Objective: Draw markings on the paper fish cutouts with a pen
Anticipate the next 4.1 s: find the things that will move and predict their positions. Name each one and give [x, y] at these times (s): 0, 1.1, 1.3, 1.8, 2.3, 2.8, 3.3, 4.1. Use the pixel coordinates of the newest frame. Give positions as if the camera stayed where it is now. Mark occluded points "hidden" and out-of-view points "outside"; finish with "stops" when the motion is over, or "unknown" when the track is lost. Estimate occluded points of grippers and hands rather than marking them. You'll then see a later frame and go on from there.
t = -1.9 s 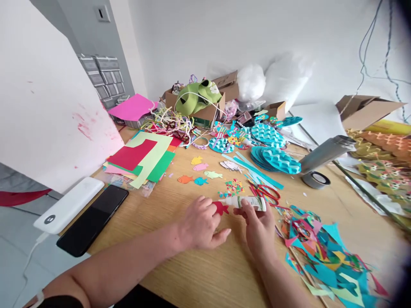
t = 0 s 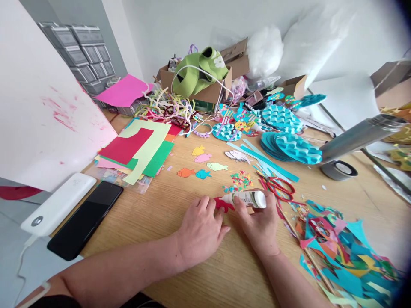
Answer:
small white glue bottle: [247, 199] [250, 197] [245, 195] [243, 195] [241, 194] stops

